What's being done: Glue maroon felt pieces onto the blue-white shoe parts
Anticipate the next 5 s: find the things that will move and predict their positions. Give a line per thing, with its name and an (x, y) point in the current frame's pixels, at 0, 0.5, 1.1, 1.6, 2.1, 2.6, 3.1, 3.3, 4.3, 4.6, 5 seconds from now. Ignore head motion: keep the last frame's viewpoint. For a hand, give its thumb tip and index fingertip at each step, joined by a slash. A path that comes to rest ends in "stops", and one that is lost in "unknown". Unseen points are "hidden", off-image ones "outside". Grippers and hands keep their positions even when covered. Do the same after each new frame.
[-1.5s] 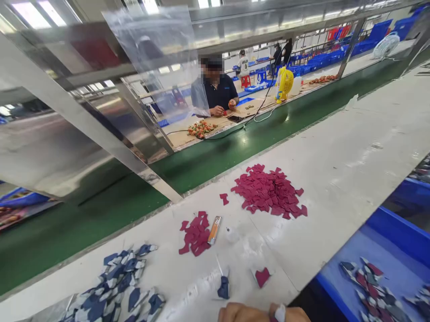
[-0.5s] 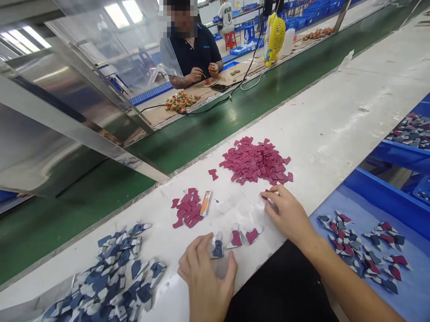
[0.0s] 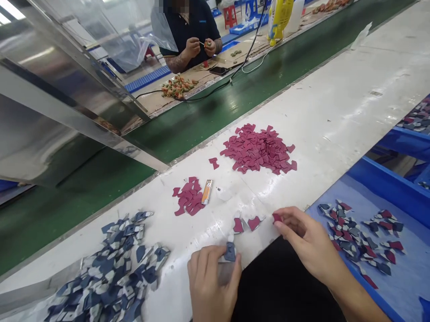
blue-white shoe part: (229, 251) (258, 246) (261, 244) (260, 244) (261, 244) (260, 242) (261, 245) (260, 244) (247, 243) (239, 239) (239, 239)
shoe part with maroon felt: (254, 223) (254, 223) (254, 223) (254, 223) (254, 223) (254, 223) (254, 223) (254, 223) (254, 223) (255, 221) (250, 233)
maroon felt piece: (277, 217) (266, 242) (262, 244) (260, 243) (259, 243) (257, 243) (258, 246) (257, 244) (247, 245) (238, 240) (238, 240)
left hand: (232, 253)/(229, 252) (258, 252)/(254, 247) (259, 250)/(255, 247) (261, 249)/(254, 248) (261, 249)/(255, 248) (255, 254)/(258, 249) (253, 255)/(259, 253) (254, 255)/(258, 252) (240, 253)/(244, 251) (238, 249)/(234, 236) (251, 238)/(254, 240)
right hand: (274, 219)/(272, 218) (262, 237)/(264, 241) (256, 241)/(261, 241) (257, 242)/(260, 241) (255, 242)/(264, 246) (251, 240)/(266, 248) (247, 236)/(264, 247) (251, 239)/(262, 247) (256, 225)/(257, 211) (258, 227)/(253, 218) (260, 244)/(253, 224)

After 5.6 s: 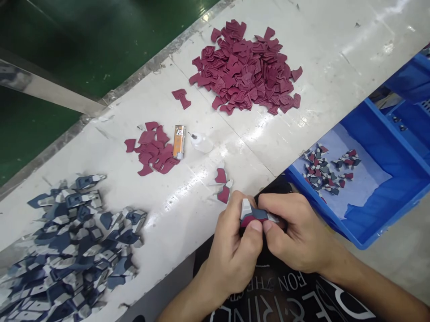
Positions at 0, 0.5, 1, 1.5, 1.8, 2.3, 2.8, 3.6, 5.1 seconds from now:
blue-white shoe part: (224, 193) (224, 193) (224, 193) (224, 193) (224, 193) (224, 193) (224, 193) (224, 193) (318, 197)
shoe part with maroon felt: (255, 216) (257, 219) (254, 219) (261, 220) (262, 215) (261, 216) (266, 216) (266, 206) (330, 182)
maroon felt piece: (224, 195) (224, 195) (224, 195) (224, 195) (224, 195) (224, 195) (224, 195) (224, 195) (318, 197)
left hand: (256, 215)/(254, 225) (256, 219)/(253, 228) (255, 220)/(249, 229) (261, 219)/(256, 229) (261, 211)/(260, 222) (262, 218)/(258, 223) (269, 218)/(265, 228) (264, 204)/(266, 222) (318, 222)/(306, 183)
right hand: (264, 222)/(284, 233) (262, 223)/(285, 235) (264, 222)/(288, 236) (271, 227)/(287, 237) (269, 219)/(291, 230) (269, 216)/(294, 226) (269, 214)/(291, 224) (271, 188)/(282, 214) (325, 161)/(314, 163)

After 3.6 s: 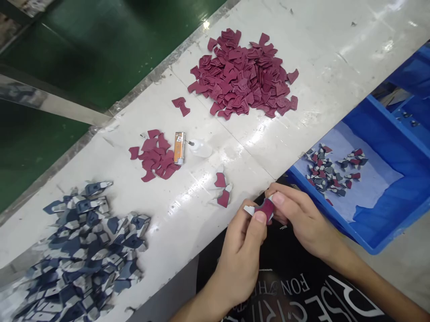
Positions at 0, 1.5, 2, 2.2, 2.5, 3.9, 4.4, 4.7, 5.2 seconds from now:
blue-white shoe part: (224, 198) (321, 199) hidden hidden hidden hidden hidden hidden hidden
shoe part with maroon felt: (264, 210) (331, 184) hidden hidden hidden hidden hidden hidden hidden
maroon felt piece: (224, 199) (320, 200) hidden hidden hidden hidden hidden hidden hidden
clear glue bottle: (200, 148) (200, 148) (200, 148) (200, 148) (200, 148) (259, 170) (267, 156) (259, 162) (256, 165)
blue-white shoe part: hidden hidden hidden hidden (135, 232) (183, 190) stops
blue-white shoe part: hidden hidden (127, 235) (136, 231) (181, 205) (221, 180) stops
left hand: (262, 208)/(265, 226) (319, 226)/(305, 187) (157, 230)/(135, 221) (166, 230)/(133, 224) (200, 219)/(177, 202) (193, 198)/(192, 205) (210, 208)/(223, 193) (220, 205)/(214, 205) (226, 209)/(219, 197)
right hand: (268, 193)/(281, 218) (326, 163)/(314, 165) unknown

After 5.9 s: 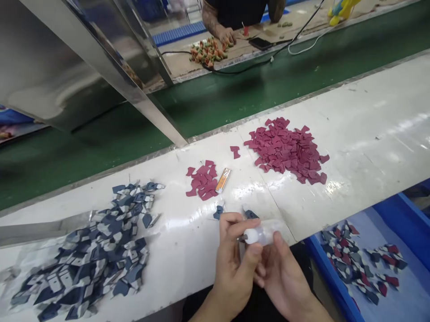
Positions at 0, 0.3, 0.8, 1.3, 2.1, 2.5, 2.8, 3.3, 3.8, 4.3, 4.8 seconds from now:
clear glue bottle: (265, 234) (201, 231) (206, 209) (234, 185) (241, 184) stops
orange lighter: (223, 181) (223, 181) (232, 186) (261, 179) (264, 180) stops
left hand: (252, 244)/(254, 226) (193, 214)/(202, 213) (196, 184)/(210, 187) (254, 173)/(253, 180) (261, 173)/(260, 178) (262, 175)/(265, 179) stops
right hand: (276, 229)/(252, 245) (239, 198)/(222, 194) (234, 190)/(232, 192) (260, 166)/(257, 185) (263, 168)/(262, 184) stops

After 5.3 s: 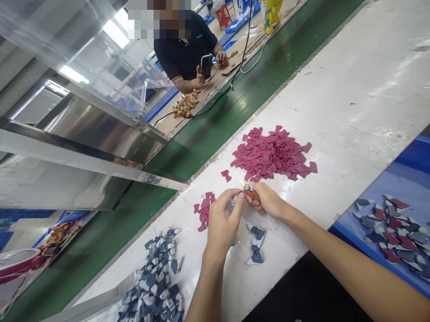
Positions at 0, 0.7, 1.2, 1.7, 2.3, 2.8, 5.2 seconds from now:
clear glue bottle: (230, 207) (231, 206) (231, 206) (231, 205) (231, 205) (230, 206) (216, 252)
orange lighter: (252, 194) (252, 194) (252, 193) (252, 193) (252, 194) (252, 194) (220, 214)
right hand: (246, 186)/(252, 200) (246, 187)/(251, 200) (246, 187)/(251, 199) (246, 187)/(252, 199) (246, 187)/(251, 200) (246, 188)/(251, 200) (219, 251)/(211, 244)

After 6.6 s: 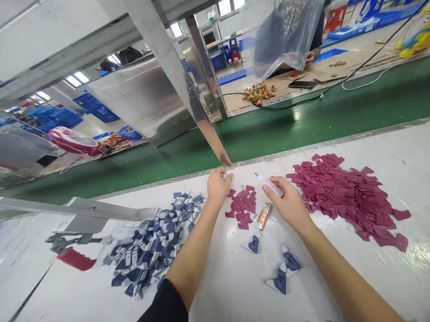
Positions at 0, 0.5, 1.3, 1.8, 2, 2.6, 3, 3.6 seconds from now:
clear glue bottle: (271, 187) (282, 184) (283, 186) stops
small white scrap: (227, 172) (244, 172) (254, 172) stops
left hand: (231, 173)/(226, 173) (246, 167)/(244, 173) (255, 169)/(255, 171) stops
right hand: (262, 185)/(264, 183) (272, 183)/(271, 181) (273, 184)/(275, 182) (273, 185)/(276, 184) stops

